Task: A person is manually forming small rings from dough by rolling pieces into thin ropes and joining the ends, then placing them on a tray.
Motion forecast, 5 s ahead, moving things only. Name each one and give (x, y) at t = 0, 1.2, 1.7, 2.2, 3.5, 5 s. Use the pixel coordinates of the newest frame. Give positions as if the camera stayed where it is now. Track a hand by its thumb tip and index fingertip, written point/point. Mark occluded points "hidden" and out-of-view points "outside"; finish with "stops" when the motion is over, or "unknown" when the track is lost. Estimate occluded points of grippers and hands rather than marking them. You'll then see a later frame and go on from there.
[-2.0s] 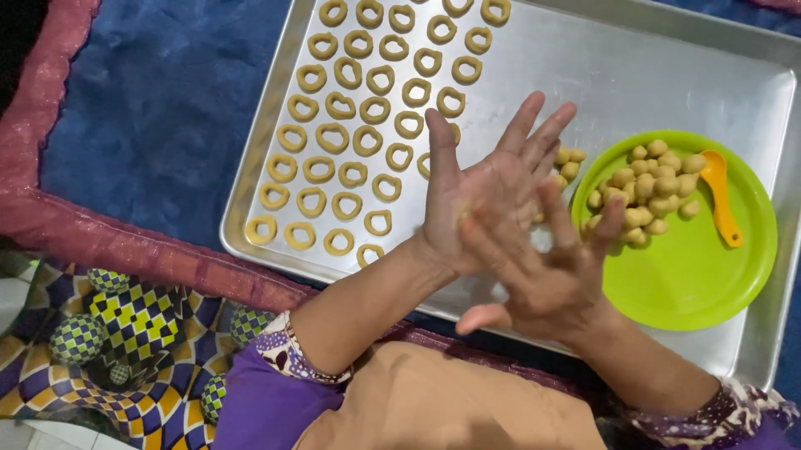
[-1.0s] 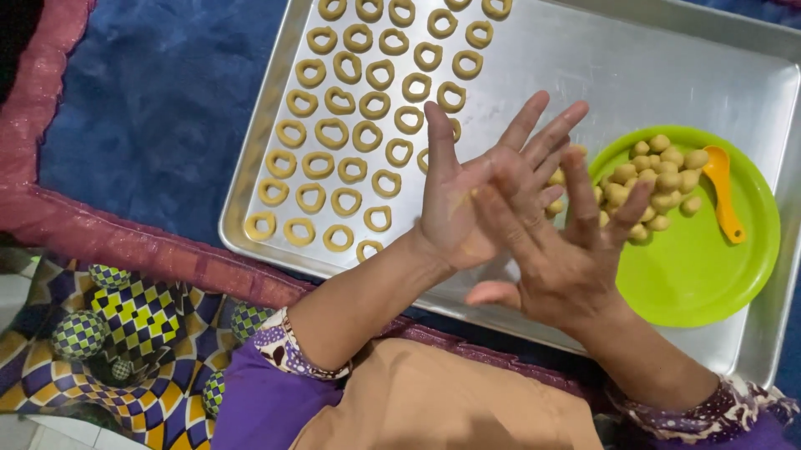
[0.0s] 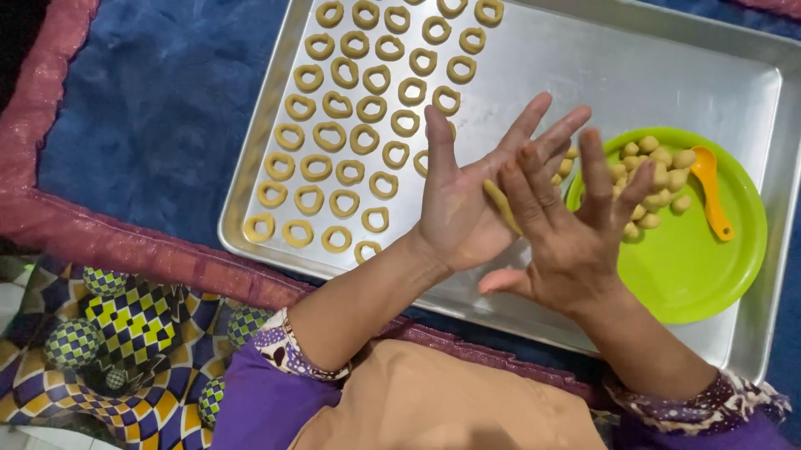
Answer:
small yellow dough piece: (502, 206) (477, 198) (513, 216) (566, 129) (447, 188) (431, 200)
left hand: (428, 111)/(549, 100) (429, 110)/(549, 100) (463, 121)/(564, 102) (551, 145)/(556, 140) (439, 183)/(441, 180) (416, 185)/(429, 181)
right hand: (470, 286)/(495, 164) (462, 296)/(476, 182) (479, 223)/(496, 191) (618, 142)/(579, 122) (459, 174)/(457, 169) (452, 186)/(446, 174)

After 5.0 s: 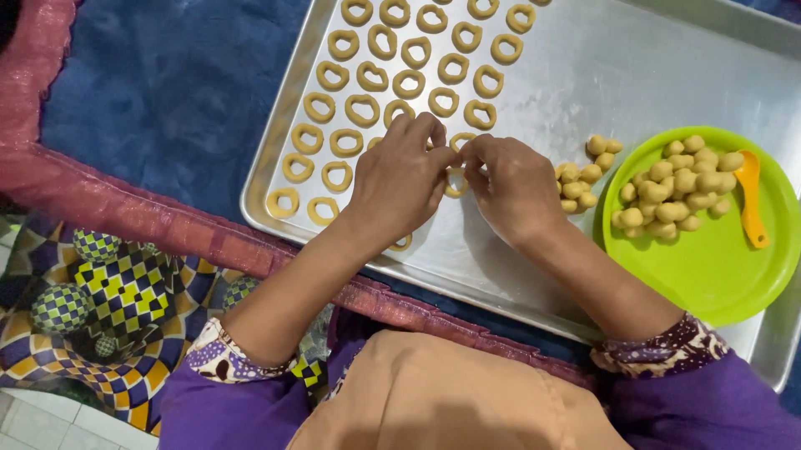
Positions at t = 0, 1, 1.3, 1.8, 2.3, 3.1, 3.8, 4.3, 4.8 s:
small yellow dough piece: (453, 183) (439, 169) stops
small yellow dough piece: hidden hidden hidden (578, 131) (509, 173) (532, 148) (485, 175) (508, 169) (531, 164)
left hand: (437, 166)/(450, 163) (493, 70)/outside (560, 63)/(577, 20) (495, 47)/(573, 18) (451, 51)/(579, 20) (445, 42)/(588, 20) (455, 33)/(606, 19) (455, 42)/(611, 32) (458, 53)/(614, 44)
right hand: (473, 170)/(468, 157) (534, 192)/(526, 179) (545, 197)/(541, 184) (571, 131)/(587, 119) (468, 266)/(511, 131) (497, 229)/(537, 109) (464, 288)/(473, 173) (456, 285)/(468, 183) (503, 257)/(529, 113)

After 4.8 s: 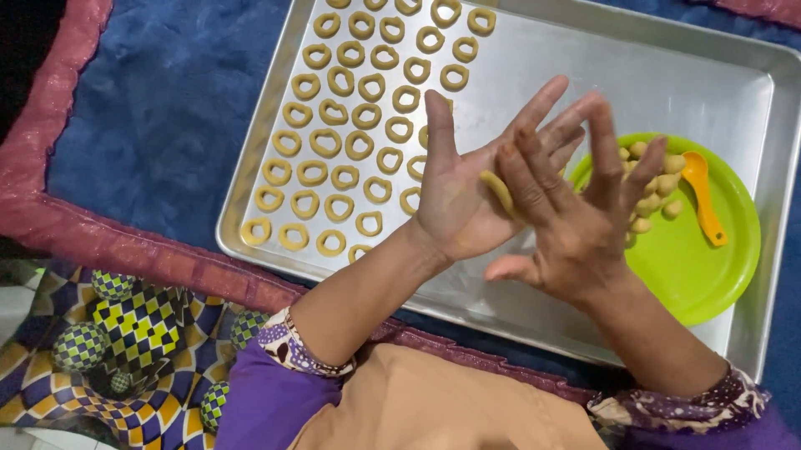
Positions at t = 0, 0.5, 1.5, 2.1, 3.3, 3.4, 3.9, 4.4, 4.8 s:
small yellow dough piece: (498, 191) (494, 190) (482, 188) (461, 191) (515, 142) (520, 133) (515, 172) (481, 191) (437, 223)
left hand: (426, 98)/(562, 85) (425, 92)/(554, 81) (422, 99)/(552, 80) (423, 93)/(550, 76) (512, 113)/(518, 106) (505, 108)/(510, 99) (500, 168)/(506, 154) (478, 180)/(484, 171) (430, 219)/(437, 199)
right hand: (479, 278)/(493, 147) (477, 271)/(489, 149) (466, 279)/(481, 160) (448, 302)/(456, 199) (519, 180)/(529, 141) (530, 174)/(541, 155) (535, 175)/(535, 147) (493, 186)/(498, 173) (449, 220)/(451, 216)

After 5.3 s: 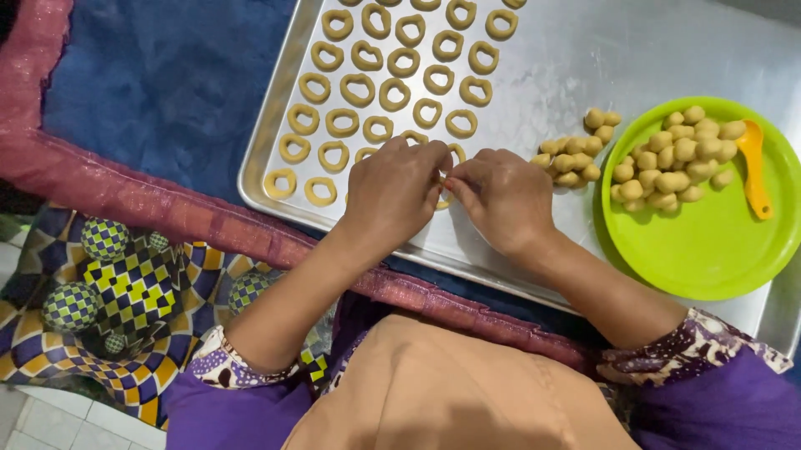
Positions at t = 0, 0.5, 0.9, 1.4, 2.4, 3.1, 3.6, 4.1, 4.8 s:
small yellow dough piece: (439, 195) (418, 194) stops
small yellow dough piece: hidden hidden hidden hidden (518, 140) (496, 153) (480, 163) (479, 160) (478, 156)
left hand: (429, 186)/(441, 169) (490, 84)/(493, 51) (491, 5)/outside (421, 36)/outside (431, 37)/(584, 11) (442, 32)/(583, 23) (445, 35)/(585, 26) (449, 34)/(595, 28) (458, 32)/(595, 32)
right hand: (455, 179)/(456, 179) (552, 166)/(541, 160) (524, 164)/(528, 129) (472, 256)/(495, 136) (483, 240)/(521, 108) (458, 280)/(466, 175) (459, 273)/(466, 168) (473, 254)/(488, 135) (462, 277)/(466, 165)

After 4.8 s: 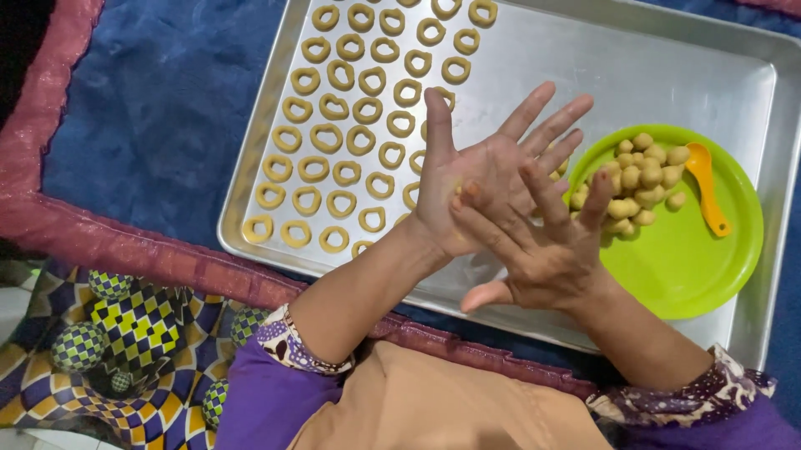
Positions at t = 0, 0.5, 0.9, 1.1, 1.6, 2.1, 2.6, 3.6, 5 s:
small yellow dough piece: (457, 191) (460, 185) (475, 181) (481, 180) (507, 197) (578, 150) (521, 134) (527, 179) (411, 250)
left hand: (433, 87)/(548, 88) (425, 91)/(546, 83) (428, 89)/(547, 81) (429, 93)/(553, 84) (454, 104)/(566, 91) (558, 163)/(567, 153) (501, 107)/(501, 94) (524, 178)/(526, 163) (519, 69)/(522, 40)
right hand: (449, 304)/(447, 200) (451, 288)/(455, 177) (445, 301)/(446, 197) (458, 271)/(479, 149) (486, 221)/(506, 166) (596, 159)/(570, 136) (534, 190)/(549, 154) (534, 168)/(540, 154) (509, 184)/(499, 167)

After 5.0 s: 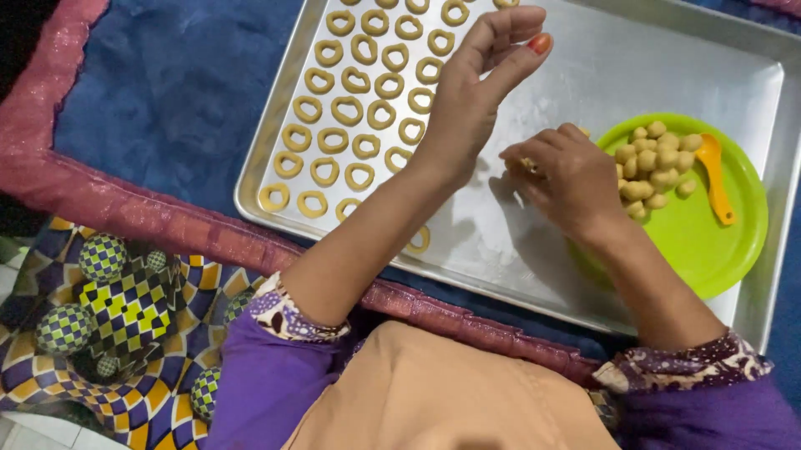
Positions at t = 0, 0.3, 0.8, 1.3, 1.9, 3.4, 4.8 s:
small yellow dough piece: (523, 162) hidden hidden hidden (479, 148) (505, 151) hidden
left hand: (537, 52)/(540, 24) (453, 56)/(545, 38) (442, 57)/(559, 44) (438, 63)/(558, 45) (426, 70)/(544, 49) (444, 73)/(558, 60) (449, 58)/(565, 49)
right hand: (517, 174)/(509, 157) (468, 227)/(478, 157) (452, 273)/(471, 169) (454, 275)/(461, 183) (455, 251)/(472, 153) (471, 238)/(507, 124) (443, 285)/(453, 182)

